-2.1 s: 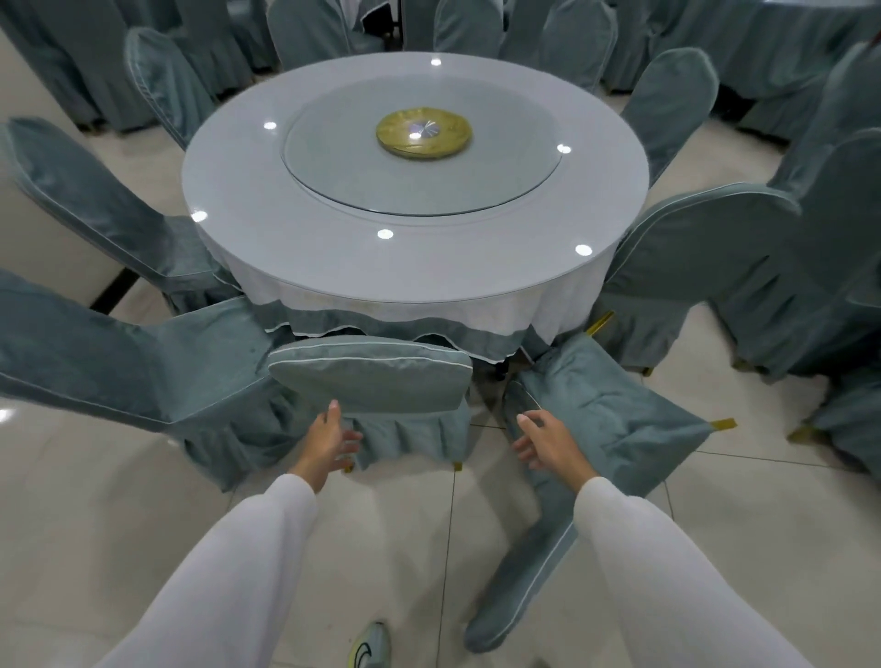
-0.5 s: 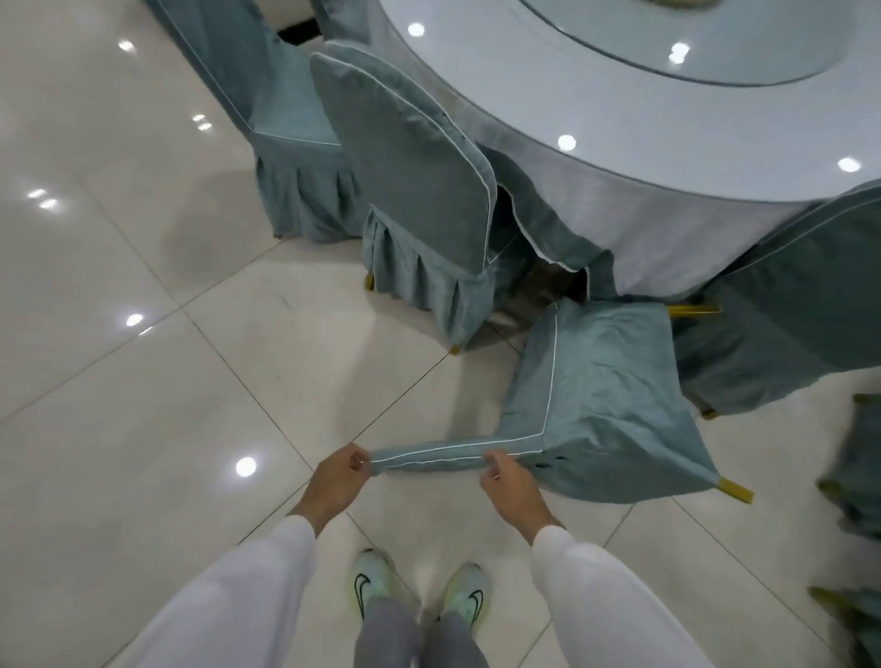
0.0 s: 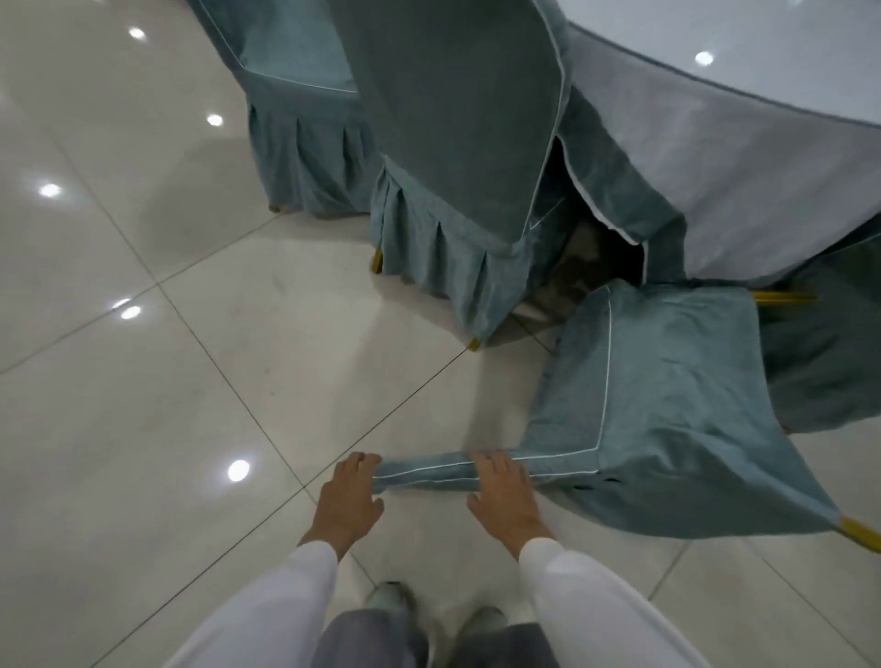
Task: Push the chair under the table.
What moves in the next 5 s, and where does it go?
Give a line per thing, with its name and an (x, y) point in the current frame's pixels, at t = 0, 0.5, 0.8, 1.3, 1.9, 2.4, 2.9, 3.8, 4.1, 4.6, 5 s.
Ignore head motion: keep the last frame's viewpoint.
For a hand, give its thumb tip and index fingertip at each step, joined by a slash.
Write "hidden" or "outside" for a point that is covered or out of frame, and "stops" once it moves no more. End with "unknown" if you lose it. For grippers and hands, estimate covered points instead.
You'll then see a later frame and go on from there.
gray-green covered banquet chair: (633, 427) (630, 427) (638, 427) (617, 442) (651, 470) (773, 543) outside (806, 511) (798, 501) (829, 444) (877, 356)
left hand: (380, 503)/(379, 462) (375, 504)/(389, 474) (366, 497)/(384, 469) (330, 500)/(358, 449) (381, 540)/(391, 484) outside/(659, 642) outside outside outside outside outside
right hand: (473, 494)/(474, 452) (490, 502)/(477, 478) (505, 512)/(491, 488) (477, 493)/(460, 477) (574, 585)/(528, 513) outside outside outside outside outside outside

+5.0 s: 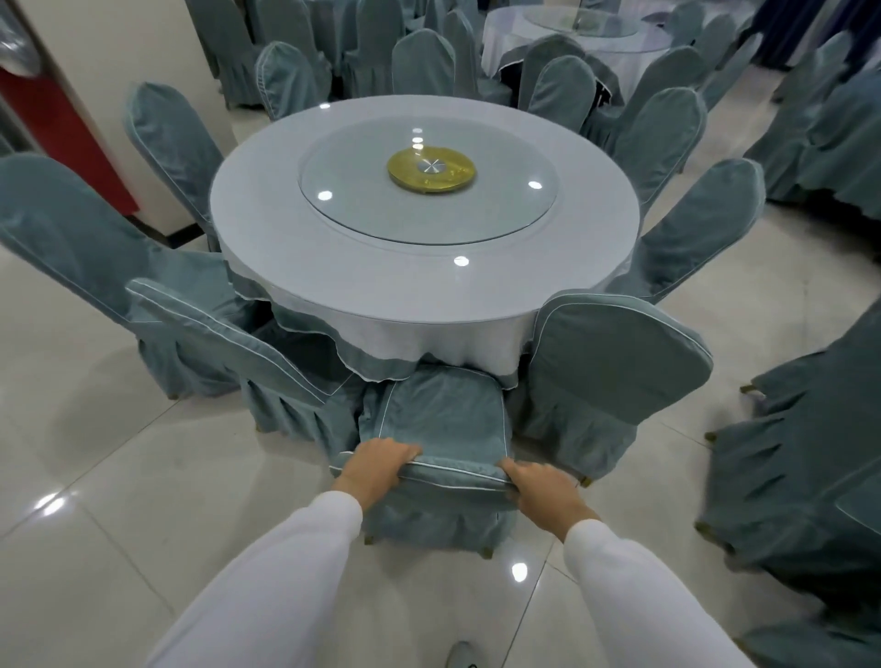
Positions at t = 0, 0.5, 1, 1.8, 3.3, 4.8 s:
gray-green covered banquet chair: (438, 461) (431, 456) (436, 457) (449, 440) (431, 459) (431, 459)
gray-green covered banquet chair: (606, 379) (606, 379) (606, 379) (606, 379) (598, 366) (674, 405)
left hand: (390, 468)/(410, 458) (357, 469)/(372, 465) (362, 473)/(382, 457) (441, 454)/(434, 433) (603, 326)/(613, 296) (763, 429)/(750, 406)
right hand: (508, 487)/(502, 471) (523, 508)/(492, 473) (525, 479)/(515, 471) (568, 454)/(553, 427) (688, 353)/(680, 341) (818, 399)/(791, 389)

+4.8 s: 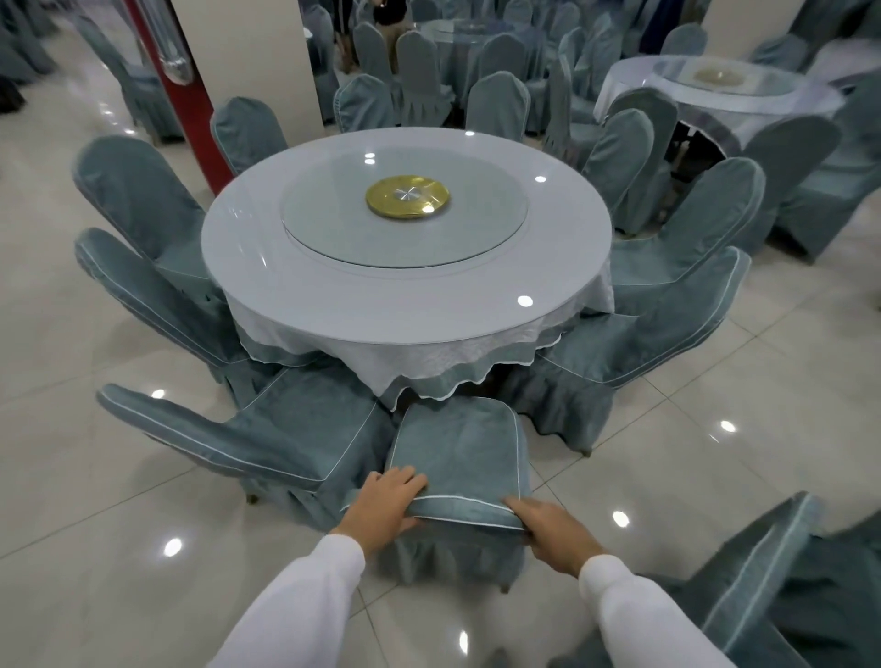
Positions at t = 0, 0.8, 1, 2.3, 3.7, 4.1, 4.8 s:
gray-green covered banquet chair: (268, 448) (268, 448) (268, 448) (279, 442) (296, 439) stops
gray-green covered banquet chair: (458, 489) (499, 418) (507, 404) (436, 403) (488, 417) (500, 421) (517, 415)
left hand: (411, 532)/(415, 502) (460, 439)/(476, 424) (468, 424)/(482, 409) (202, 421)/(165, 419) (457, 428)/(473, 395) (481, 424)/(494, 408) (514, 346)/(524, 344)
right hand: (524, 537)/(501, 512) (585, 424)/(564, 419) (583, 407)/(567, 405) (293, 440)/(290, 429) (531, 389)/(535, 394) (570, 391)/(564, 389) (587, 331)/(586, 336)

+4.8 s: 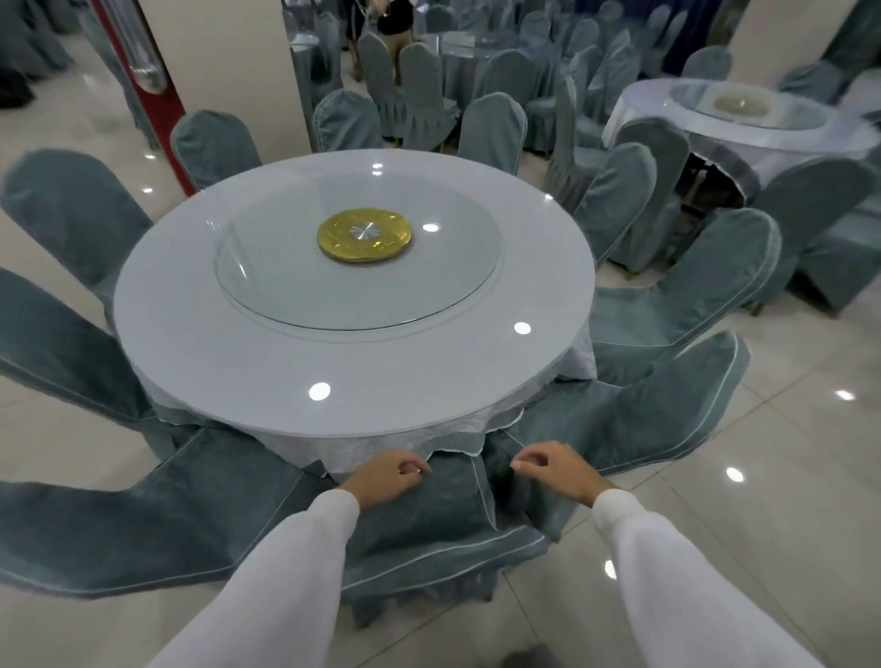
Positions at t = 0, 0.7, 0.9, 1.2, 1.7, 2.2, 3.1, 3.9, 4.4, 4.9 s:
gray-green covered banquet chair: (633, 420) (633, 420) (633, 420) (633, 420) (633, 420) (603, 425) (582, 431) (551, 477) stops
left hand: (416, 480)/(429, 480) (565, 385)/(580, 386) (571, 370)/(586, 370) (577, 351)/(591, 351) (623, 344)/(629, 342) (708, 409)/(704, 394) (720, 398)/(706, 385) (783, 276)/(773, 273) (745, 249)/(743, 246) (735, 231)/(738, 225)
right hand: (514, 469)/(514, 472) (651, 391)/(650, 395) (652, 372)/(651, 376) (645, 344)/(642, 349) (672, 329)/(670, 333) (719, 337)/(728, 344) (738, 359)/(716, 349) (811, 251)/(798, 250) (775, 220)/(765, 222) (748, 214)/(742, 217)

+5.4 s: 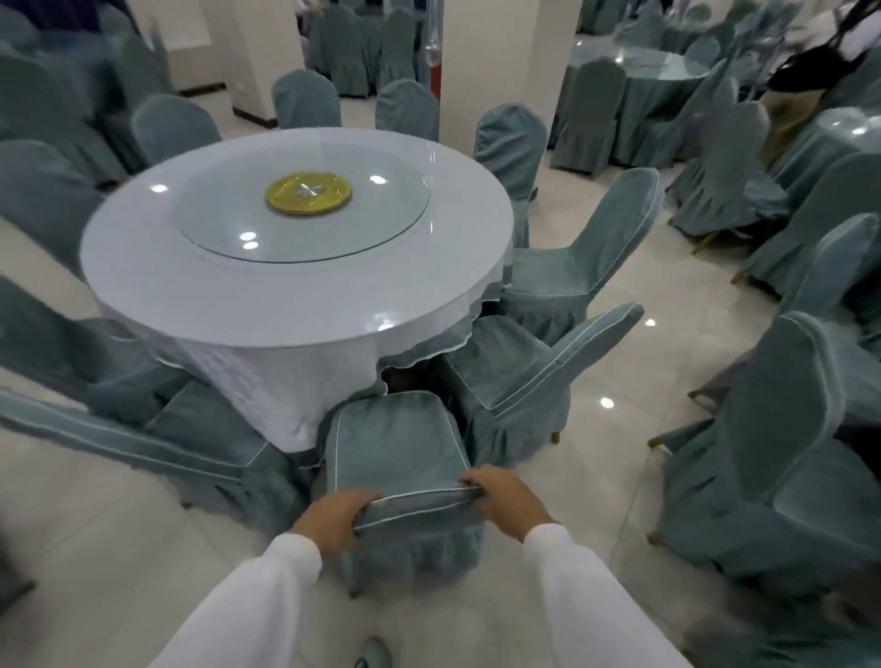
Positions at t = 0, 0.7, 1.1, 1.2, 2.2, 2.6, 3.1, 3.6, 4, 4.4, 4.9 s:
gray-green covered banquet chair: (402, 489) (398, 448) (400, 430) (401, 431) (357, 474) stops
gray-green covered banquet chair: (523, 379) (523, 379) (523, 379) (523, 379) (541, 371) (525, 372) (526, 370) (533, 362) (529, 361) (530, 352) (530, 352)
left hand: (361, 539)/(380, 506) (352, 460)/(375, 447) (363, 439)/(393, 431) (368, 444)/(395, 432) (578, 345)/(570, 337) (600, 346)/(581, 326) (589, 334)/(589, 328) (618, 321)/(612, 317) (623, 319)/(609, 313) (618, 262)/(609, 273) (610, 226)/(612, 226)
right hand: (481, 503)/(462, 484) (463, 442)/(448, 432) (477, 423)/(459, 412) (471, 423)/(455, 412) (637, 338)/(628, 319) (631, 324)/(620, 310) (627, 309)/(614, 307) (642, 295)/(629, 292) (640, 294)/(624, 289) (638, 255)/(629, 261) (640, 213)/(635, 217)

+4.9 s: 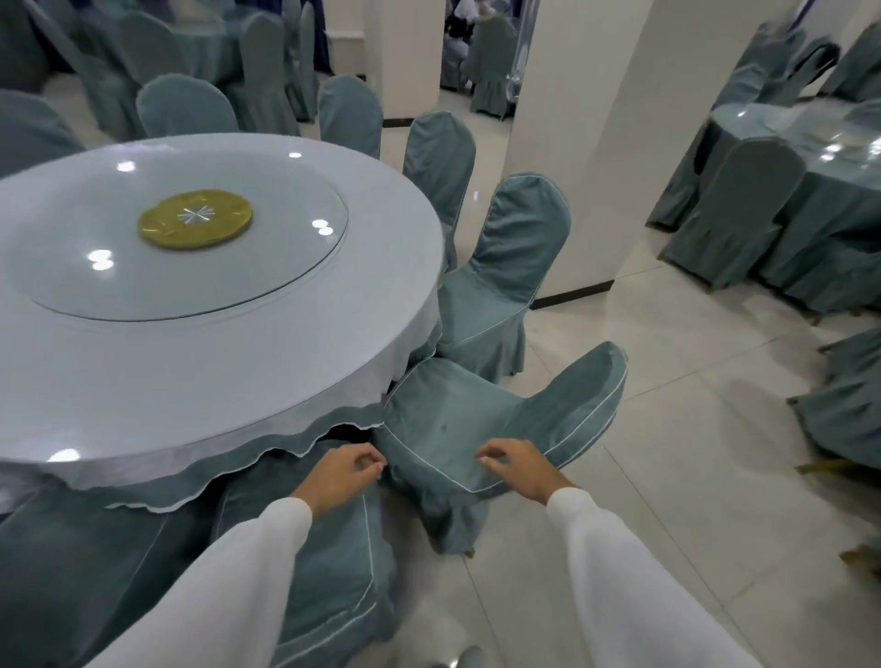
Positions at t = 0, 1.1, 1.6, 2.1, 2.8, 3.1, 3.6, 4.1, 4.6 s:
gray-green covered banquet chair: (489, 434) (489, 434) (502, 428) (484, 419) (464, 400) stops
left hand: (380, 469)/(385, 473) (509, 361)/(514, 363) (627, 412)/(593, 389) (595, 397)/(594, 379) (586, 306)/(581, 310) (590, 264)/(586, 265) (576, 218)/(572, 218) (551, 190)/(541, 193) (564, 198)/(537, 194)
right hand: (483, 462)/(478, 462) (566, 350)/(558, 350) (631, 369)/(607, 359) (604, 356)/(589, 349) (613, 305)/(598, 295) (621, 256)/(609, 252) (596, 206)/(585, 204) (557, 169)/(542, 168) (536, 185)/(528, 184)

